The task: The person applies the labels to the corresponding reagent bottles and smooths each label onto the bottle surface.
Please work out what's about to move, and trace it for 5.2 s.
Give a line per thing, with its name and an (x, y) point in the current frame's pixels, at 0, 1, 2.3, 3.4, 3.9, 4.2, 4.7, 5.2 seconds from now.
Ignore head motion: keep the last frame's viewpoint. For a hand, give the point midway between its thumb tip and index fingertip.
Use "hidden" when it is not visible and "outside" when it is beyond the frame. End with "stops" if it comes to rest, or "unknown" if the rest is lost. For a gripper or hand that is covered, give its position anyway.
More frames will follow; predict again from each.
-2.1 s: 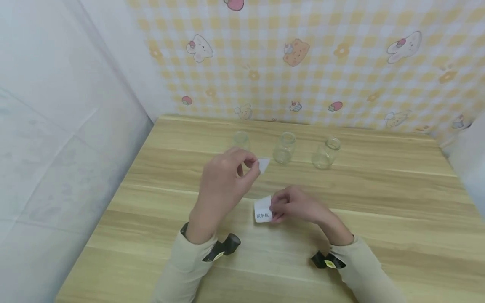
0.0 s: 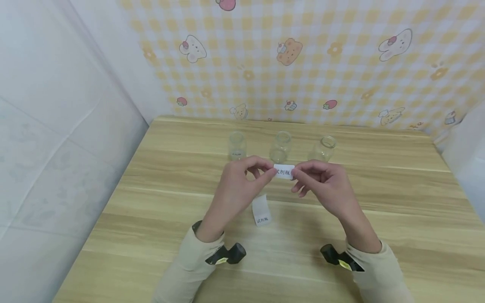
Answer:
small white printed label: (283, 172) (284, 170) (280, 158) (281, 156) stops
left hand: (273, 171) (274, 170) (273, 159) (273, 157) stops
right hand: (292, 174) (290, 171) (283, 160) stops

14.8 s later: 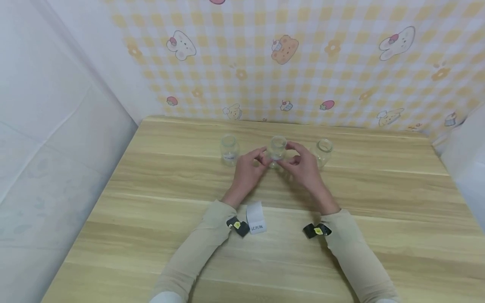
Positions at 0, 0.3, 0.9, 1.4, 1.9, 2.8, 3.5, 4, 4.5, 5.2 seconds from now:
small white printed label: (257, 227) (257, 227) (257, 227) (257, 227) (257, 227) (257, 227) (257, 227) (282, 201) (287, 203) (287, 198)
white label backing paper: (256, 218) (256, 218) (256, 218) (256, 218) (256, 218) (256, 218) (256, 218) (283, 188) (291, 191) (293, 183)
left hand: (266, 162) (262, 162) (266, 162) (266, 163) (265, 163) (261, 162) (249, 206) (278, 183) (281, 199) (276, 194)
right hand: (279, 152) (282, 153) (278, 152) (278, 152) (278, 152) (285, 154) (268, 216) (286, 187) (296, 191) (295, 190)

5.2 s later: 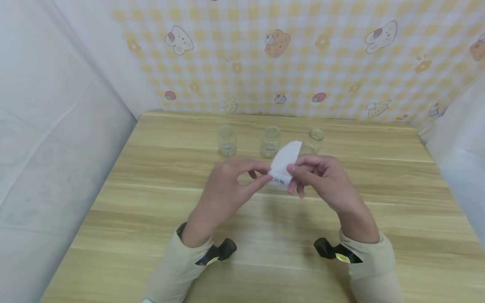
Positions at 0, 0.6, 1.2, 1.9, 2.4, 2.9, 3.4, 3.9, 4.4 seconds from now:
small white printed label: (280, 180) (276, 182) (276, 179) (268, 171) (267, 172) (272, 168) (299, 165) (317, 164) (318, 162)
white label backing paper: (284, 165) (279, 172) (280, 166) (265, 168) (231, 203) (230, 195) stops
left hand: (269, 176) (267, 180) (266, 181) (257, 174) (258, 171) (264, 166) (292, 163) (309, 162) (311, 159)
right hand: (287, 173) (284, 173) (285, 170) (266, 172) (233, 176) (265, 185) (307, 167) (323, 165) (324, 162)

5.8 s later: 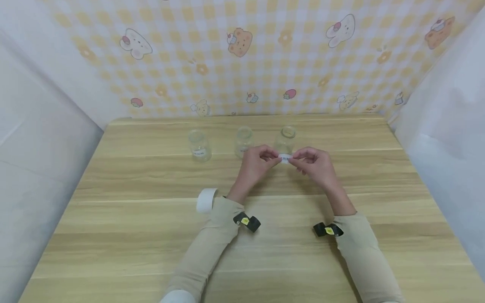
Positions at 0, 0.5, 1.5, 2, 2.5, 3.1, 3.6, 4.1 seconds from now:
right hand: (289, 159) (289, 154) (288, 152) (288, 152) (291, 148) stops

